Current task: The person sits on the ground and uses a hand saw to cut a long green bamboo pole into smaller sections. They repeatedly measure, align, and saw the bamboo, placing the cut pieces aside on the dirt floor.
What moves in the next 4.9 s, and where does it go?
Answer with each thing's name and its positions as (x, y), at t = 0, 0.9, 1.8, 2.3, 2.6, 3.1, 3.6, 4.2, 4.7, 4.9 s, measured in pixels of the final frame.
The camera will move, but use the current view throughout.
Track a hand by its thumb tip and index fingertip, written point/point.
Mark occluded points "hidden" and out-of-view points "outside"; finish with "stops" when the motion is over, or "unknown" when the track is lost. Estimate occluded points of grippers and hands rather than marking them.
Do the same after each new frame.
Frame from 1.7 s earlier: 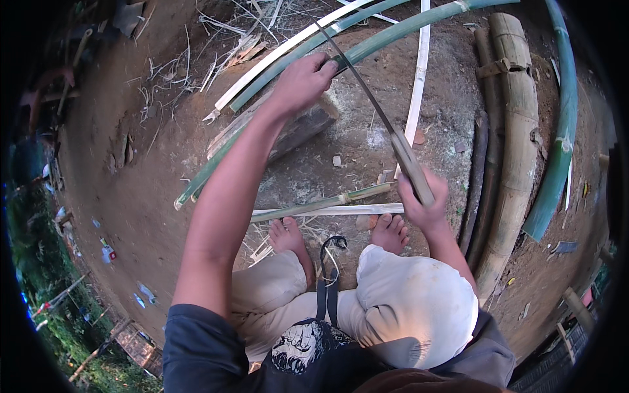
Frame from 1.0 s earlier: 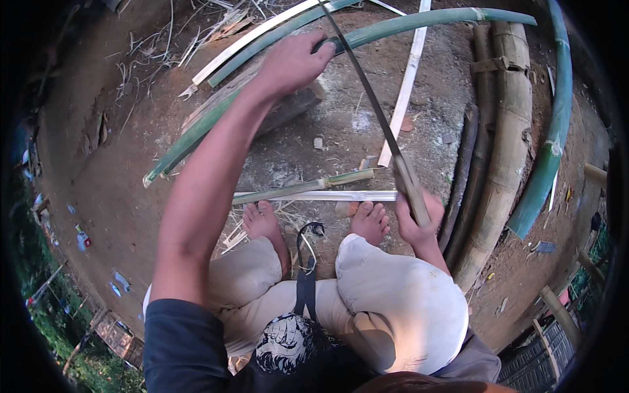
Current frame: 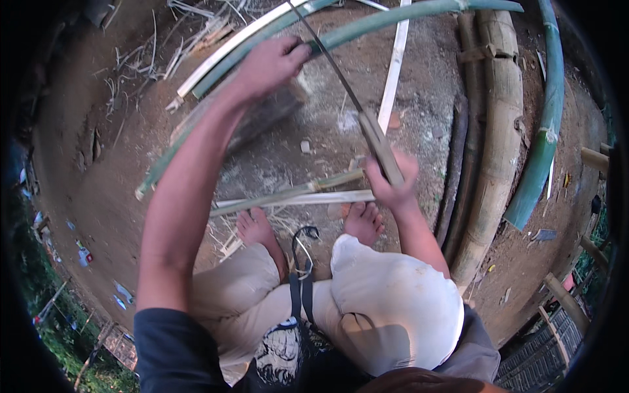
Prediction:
hand saw with wooden handle: (358, 108) (371, 146) (361, 137) (346, 105) (345, 108) (357, 132) (373, 155) (350, 96) (375, 149) (358, 108)
shorter green bamboo strip: (163, 171) (175, 156) (169, 162) hidden hidden hidden (168, 166) (161, 173) (156, 179) hidden
right hand: (371, 164)/(371, 160) (380, 193)/(379, 189) (369, 182)/(367, 181) (365, 166)/(369, 169) (366, 171)/(365, 167) (369, 180)/(369, 180) (384, 202)/(383, 196) (371, 176)/(369, 169) (389, 202)/(385, 187) (377, 179)/(374, 172)

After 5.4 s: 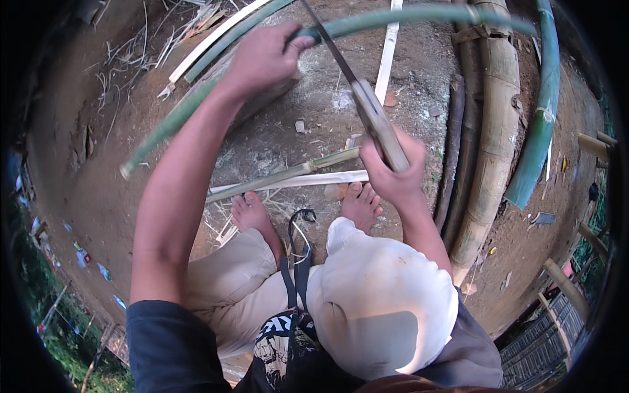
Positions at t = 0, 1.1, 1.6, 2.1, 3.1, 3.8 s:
hand saw with wooden handle: (357, 86) (351, 116) (335, 103) (356, 4) outside outside
long green bamboo strip: (314, 35) (302, 31) (291, 36) (280, 41) (274, 39) (267, 46)
shorter green bamboo strip: hidden (165, 134) (150, 157) hidden hidden hidden
left hand: (309, 34)/(295, 36) (296, 49)/(284, 37) (281, 57)/(270, 41) (277, 59)/(267, 44) (275, 49)/(262, 32) (264, 62)/(259, 36)
right hand: (369, 148)/(370, 145) (358, 165)/(360, 173) (354, 162)/(356, 166) (345, 60)/(361, 64) (328, 30)/(337, 19) (297, 43)/(316, 30)

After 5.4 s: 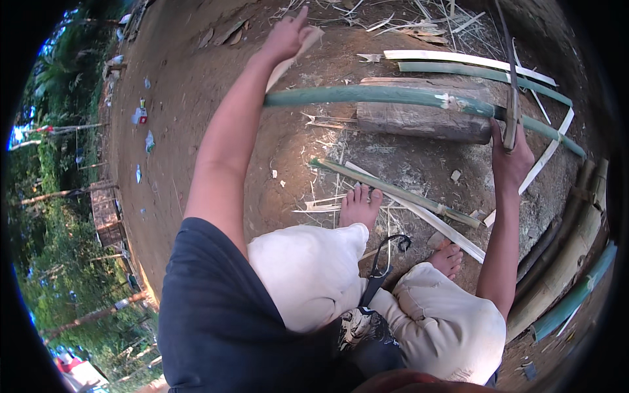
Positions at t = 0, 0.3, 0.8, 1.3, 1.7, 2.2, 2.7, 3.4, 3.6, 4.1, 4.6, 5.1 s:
hand saw with wooden handle: (513, 88) (519, 93) (523, 110) (499, 149) (492, 158) (480, 170) (495, 152) (505, 133) (498, 128) (494, 127) (486, 108) (493, 110)
long green bamboo strip: (472, 106) (471, 107) (476, 109) (481, 110) (487, 112) (477, 108) (484, 115) (484, 116) (485, 119) (487, 123) (476, 110) (482, 109)
shorter green bamboo strip: (292, 54) (275, 54) stops
left hand: (314, 26)/(303, 8) (433, 59)/(421, 44) (471, 96)/(465, 89) (478, 96)/(474, 85) (482, 107)/(469, 80) (469, 94)/(462, 81) (470, 100)/(460, 82) (475, 109)/(463, 88) (475, 108)/(464, 91) (472, 96)/(464, 94) (465, 85)/(455, 94) (470, 82)/(460, 88)
right hand: (494, 121)/(507, 122) (497, 123)/(508, 119) (506, 138)/(508, 144) (488, 193)/(485, 209) (480, 203)/(478, 213) (466, 226)/(467, 226) (490, 209)/(490, 217) (506, 185)/(505, 198) (488, 182)/(488, 197) (482, 180)/(481, 192) (478, 163)/(475, 174) (487, 159)/(483, 174)

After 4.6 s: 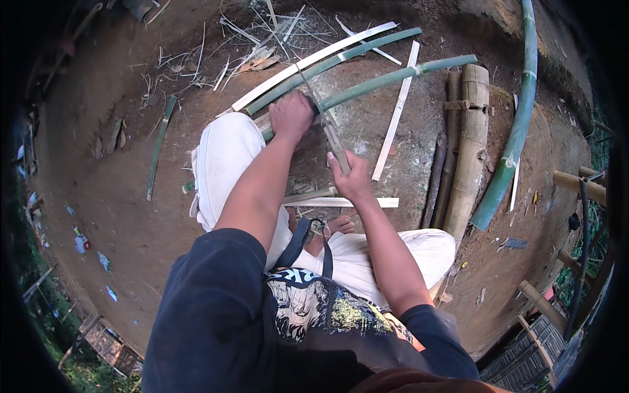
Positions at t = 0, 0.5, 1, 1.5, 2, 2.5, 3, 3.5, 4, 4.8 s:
hand saw with wooden handle: (320, 110) (326, 109) (327, 105) (325, 112) (326, 111) (346, 158) (347, 157) (340, 147) (332, 130) (331, 122)
left hand: (302, 95)/(299, 103) (304, 90)/(301, 96) (303, 91)/(298, 96) (317, 107)/(292, 101) stops
right hand: (332, 155)/(336, 161) (337, 148)/(342, 157) (337, 146)/(343, 157) (336, 151)/(340, 163) (335, 155)/(339, 161) (356, 200)/(357, 204) (355, 203)/(355, 201) (353, 194)/(353, 196) (343, 173)/(344, 178) (344, 175)/(344, 179)

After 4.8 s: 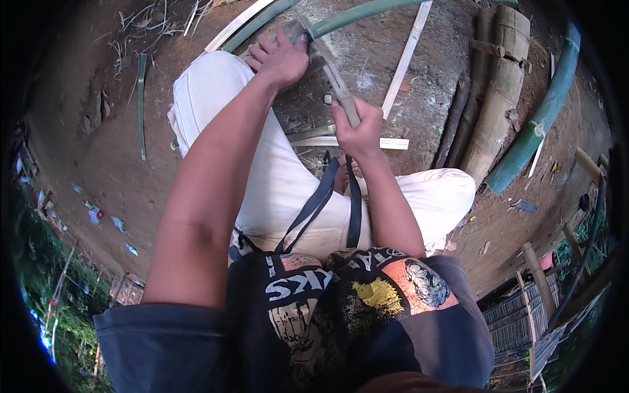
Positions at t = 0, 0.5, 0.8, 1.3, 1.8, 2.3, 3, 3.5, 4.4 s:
hand saw with wooden handle: (324, 59) (341, 101) (332, 81) (336, 91) (338, 90) (357, 89) (376, 72) (361, 62) (351, 95)
long green bamboo strip: (313, 32) (315, 34) (314, 33) (317, 31) (315, 33) (313, 36) (309, 37) outside outside
right hand: (343, 123)/(343, 127) (351, 148)/(349, 146) (344, 131)/(343, 128) (350, 143)/(350, 147) (349, 134)/(350, 139) (361, 137)/(363, 145) (361, 106)/(360, 115) (332, 112)/(342, 116) outside

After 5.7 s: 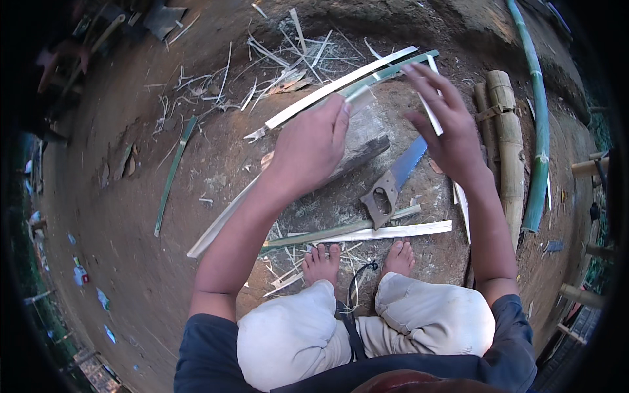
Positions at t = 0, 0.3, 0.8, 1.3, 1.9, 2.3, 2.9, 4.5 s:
long green bamboo strip: (258, 185) (276, 205) (261, 198) (322, 192) (346, 157) (342, 153) (329, 137) (289, 210)
shorter green bamboo strip: (172, 174) (172, 174) (172, 174) (172, 174) (171, 180) (167, 190) (298, 121) (289, 199)
left hand: (344, 107)/(337, 115) (348, 145)/(340, 156) (246, 107)/(272, 125) (410, 154)/(386, 136) (166, 204)/(160, 207) (167, 204)/(159, 205) (254, 149)/(251, 135) (193, 222)/(234, 178)
right hand: (409, 108)/(409, 70) (391, 140)/(392, 135) (369, 233)/(362, 233) (360, 217)/(360, 199) (395, 141)/(390, 145) (388, 127)/(384, 137) (379, 128)/(400, 133) (367, 238)/(365, 216)

